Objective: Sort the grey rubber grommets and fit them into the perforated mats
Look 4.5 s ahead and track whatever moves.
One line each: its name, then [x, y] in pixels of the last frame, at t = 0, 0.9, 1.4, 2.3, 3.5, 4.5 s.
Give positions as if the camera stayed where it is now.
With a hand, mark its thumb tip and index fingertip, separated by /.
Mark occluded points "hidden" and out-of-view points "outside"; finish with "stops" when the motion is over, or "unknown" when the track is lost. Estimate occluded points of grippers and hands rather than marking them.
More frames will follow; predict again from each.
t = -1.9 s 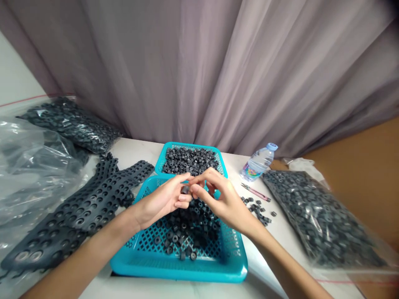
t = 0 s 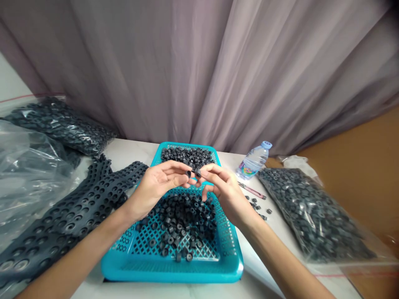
grey rubber grommet: [189, 174] [185, 180] [184, 177] [183, 179] [184, 202] hidden
grey rubber grommet: [198, 173] [198, 172] [194, 175] [191, 180] hidden hidden
left hand: [191, 176]/[191, 169] [182, 161]/[196, 175] [198, 185]/[192, 174] [192, 185]/[195, 180] [185, 200]/[189, 200] [168, 165]/[168, 163]
right hand: [203, 171]/[200, 177] [204, 171]/[200, 175] [199, 174]/[197, 179] [196, 176]/[192, 184] [199, 183]/[198, 174] [203, 177]/[197, 175]

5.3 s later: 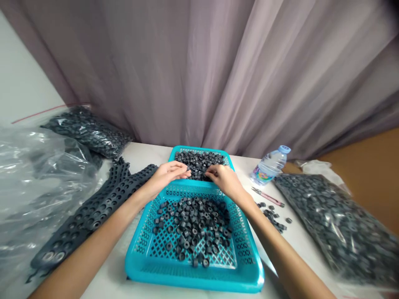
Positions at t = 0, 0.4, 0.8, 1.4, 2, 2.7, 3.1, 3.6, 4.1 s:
grey rubber grommet: hidden [193, 175] [197, 179] [202, 181] [199, 182] [195, 183] [194, 180] [196, 181] [193, 188]
grey rubber grommet: hidden [199, 175] [203, 176] [210, 167] [209, 167] [207, 171] [202, 178] stops
left hand: [188, 168]/[187, 168] [187, 170]/[191, 173] [195, 175]/[203, 182] [199, 179]/[202, 179] [201, 185]/[199, 183] [199, 187]/[202, 181] [197, 185]/[200, 179] [198, 187]/[201, 181] [197, 189]/[201, 177]
right hand: [208, 173]/[207, 176] [200, 173]/[201, 180] [205, 175]/[204, 183] [210, 166]/[211, 175] [210, 166]/[211, 175] [208, 170]/[210, 179] [204, 177]/[204, 185] [204, 179]/[204, 187] [209, 177]/[206, 183]

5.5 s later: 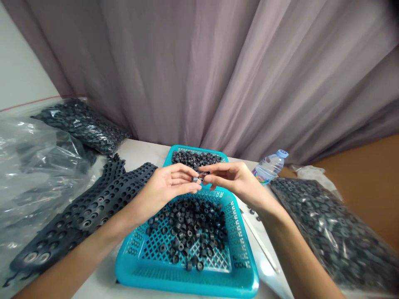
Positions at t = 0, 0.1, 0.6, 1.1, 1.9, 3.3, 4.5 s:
grey rubber grommet: [195, 179] [195, 179] [192, 181] [191, 182] [192, 182] [187, 187] hidden
grey rubber grommet: [203, 175] [203, 175] [207, 166] [202, 175] [202, 173] hidden hidden
left hand: [201, 186]/[198, 177] [199, 184]/[198, 176] [190, 171]/[201, 178] [185, 164]/[203, 174] [190, 171]/[200, 178] [186, 172]/[197, 177] unknown
right hand: [206, 179]/[200, 171] [207, 176]/[201, 169] [211, 167]/[209, 165] [209, 170]/[201, 174] [204, 179]/[198, 169] [211, 168]/[205, 165] [213, 173]/[212, 175]

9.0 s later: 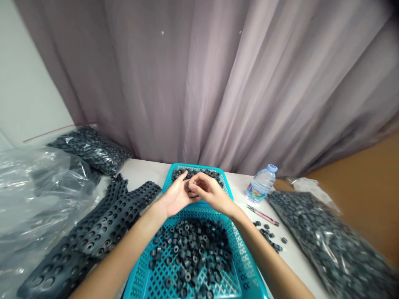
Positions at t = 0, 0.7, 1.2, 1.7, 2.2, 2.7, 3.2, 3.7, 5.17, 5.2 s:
handful of grey rubber grommets: [189, 188] [187, 197] [189, 195] [192, 199] [192, 201] [194, 202] [189, 200] [191, 195] [188, 192] [189, 192]
left hand: [191, 170]/[201, 181] [190, 181]/[199, 181] [190, 177]/[205, 183] [193, 176]/[212, 187] [194, 179]/[211, 185] [195, 179]/[211, 183] [192, 180]/[207, 182] [192, 183]/[200, 184] [188, 181]/[198, 179] [189, 182]/[199, 180]
right hand: [192, 184]/[192, 185] [196, 189]/[189, 188] [206, 183]/[199, 184] [207, 195]/[203, 189] [207, 193]/[204, 194] [204, 193]/[199, 193] [194, 208]/[191, 205] [208, 190]/[207, 190] [213, 176]/[200, 177] [213, 176]/[200, 177]

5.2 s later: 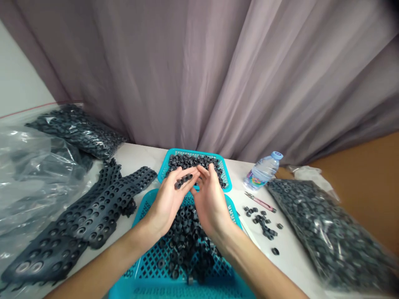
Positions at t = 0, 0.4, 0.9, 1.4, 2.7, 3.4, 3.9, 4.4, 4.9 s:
handful of grey rubber grommets: [183, 180] [187, 184] [193, 189] [201, 196] [202, 202] [198, 200] hidden hidden hidden
left hand: [184, 169]/[196, 167] [196, 177]/[202, 173] [204, 182]/[209, 168] [185, 190]/[198, 164] [214, 219]/[208, 171] [213, 198]/[203, 162] [176, 164]/[191, 150] [179, 176]/[180, 171] [183, 174]/[182, 174]
right hand: [212, 163]/[197, 164] [211, 167]/[195, 165] [221, 165]/[201, 155] [228, 164]/[199, 154] [204, 173]/[189, 165] [209, 173]/[192, 162] [233, 157]/[220, 151] [201, 176]/[199, 172] [200, 179]/[191, 171]

